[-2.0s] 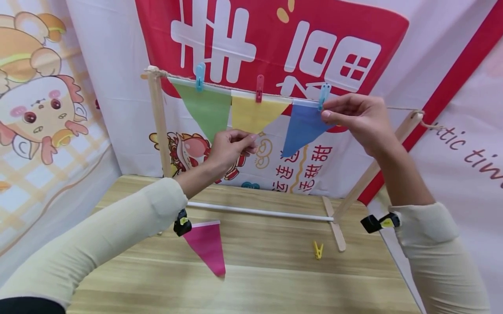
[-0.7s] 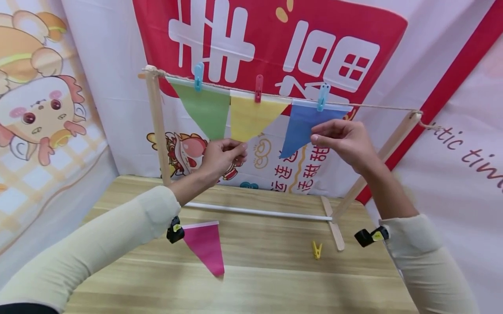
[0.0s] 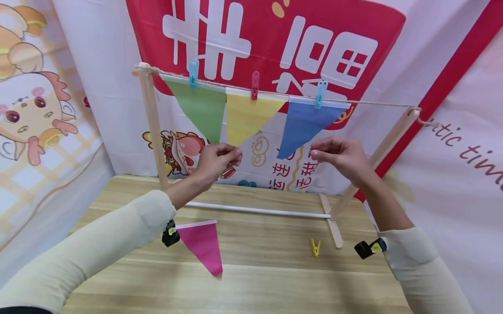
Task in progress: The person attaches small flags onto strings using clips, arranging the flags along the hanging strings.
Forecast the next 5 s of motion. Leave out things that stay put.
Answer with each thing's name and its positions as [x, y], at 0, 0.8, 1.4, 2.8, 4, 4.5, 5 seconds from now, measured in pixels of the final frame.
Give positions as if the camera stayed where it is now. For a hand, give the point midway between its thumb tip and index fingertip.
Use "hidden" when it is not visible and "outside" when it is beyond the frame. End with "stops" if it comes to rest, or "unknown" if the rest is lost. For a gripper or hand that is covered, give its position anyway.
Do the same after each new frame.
left hand: [237, 151] [232, 160] [223, 166] [214, 186] [210, 194] [206, 199] [203, 205]
right hand: [306, 149] [311, 166] [311, 178] [309, 202] [311, 214] [314, 221] [316, 227]

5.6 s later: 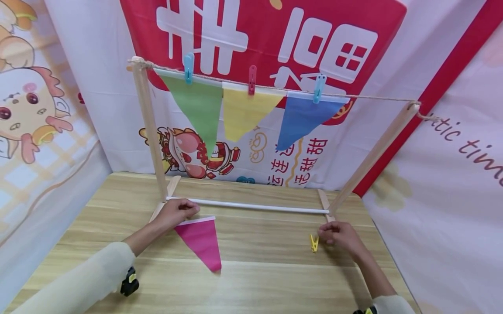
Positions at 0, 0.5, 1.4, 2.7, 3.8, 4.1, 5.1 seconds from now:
pink triangular flag: [202, 239] [202, 239] [203, 239] [206, 232] [224, 218] [227, 215] [238, 205]
yellow clothespin: [314, 243] [314, 243] [314, 246] [318, 243] [321, 229] [321, 224] [322, 201]
left hand: [197, 209] [194, 213] [186, 220] [188, 216] [208, 199] [212, 196] [224, 188]
right hand: [315, 231] [312, 235] [305, 237] [308, 236] [313, 223] [311, 219] [310, 196]

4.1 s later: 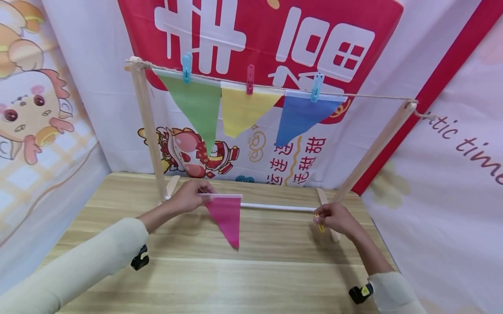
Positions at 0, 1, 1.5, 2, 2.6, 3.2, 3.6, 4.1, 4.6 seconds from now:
pink triangular flag: [226, 214] [237, 204] [244, 200] [249, 193] [251, 191] [257, 185] [264, 179] [272, 172] [277, 166]
yellow clothespin: [320, 222] [320, 199] [319, 188] [321, 181] [322, 175] [324, 166] [329, 161] [331, 154] [333, 150]
left hand: [211, 195] [223, 187] [230, 183] [235, 175] [238, 172] [243, 166] [249, 160] [257, 151] [262, 142]
right hand: [310, 218] [309, 195] [307, 183] [309, 176] [311, 170] [311, 160] [316, 156] [318, 147] [320, 143]

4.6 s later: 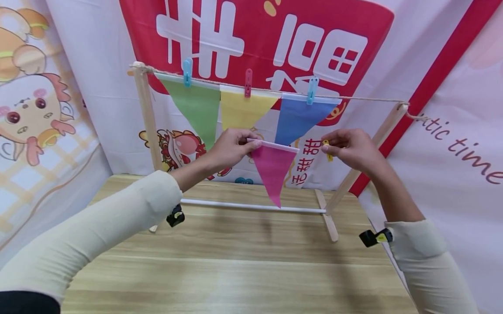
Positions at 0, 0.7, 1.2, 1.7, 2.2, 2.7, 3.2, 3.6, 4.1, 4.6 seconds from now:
pink triangular flag: [274, 167] [282, 159] [293, 158] [299, 156] [309, 151] [317, 151] [323, 149] [327, 147] [333, 148] [339, 144]
yellow clothespin: [329, 151] [335, 141] [342, 130] [348, 124] [350, 120] [354, 114] [355, 111] [355, 110] [359, 102] [363, 96]
left hand: [260, 144] [266, 137] [275, 136] [283, 132] [289, 128] [297, 127] [303, 125] [305, 123] [312, 121] [318, 118]
right hand: [316, 144] [322, 134] [330, 122] [338, 115] [341, 109] [344, 103] [346, 99] [348, 97] [351, 90] [357, 82]

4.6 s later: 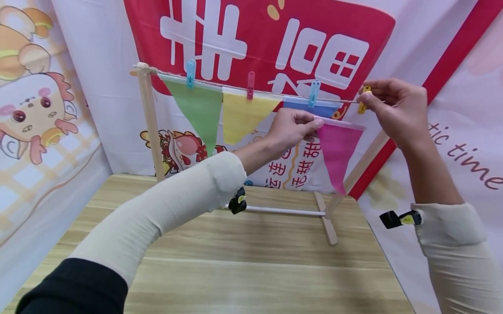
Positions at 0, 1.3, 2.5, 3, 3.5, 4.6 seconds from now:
pink triangular flag: [340, 147] [353, 142] [366, 131] [368, 131] [368, 132] [363, 132]
yellow clothespin: [364, 100] [373, 90] [378, 90] [376, 95] [374, 100] [372, 101]
left hand: [319, 121] [334, 114] [341, 106] stops
right hand: [358, 86] [368, 76] [379, 72] [375, 76] [370, 82] [366, 87]

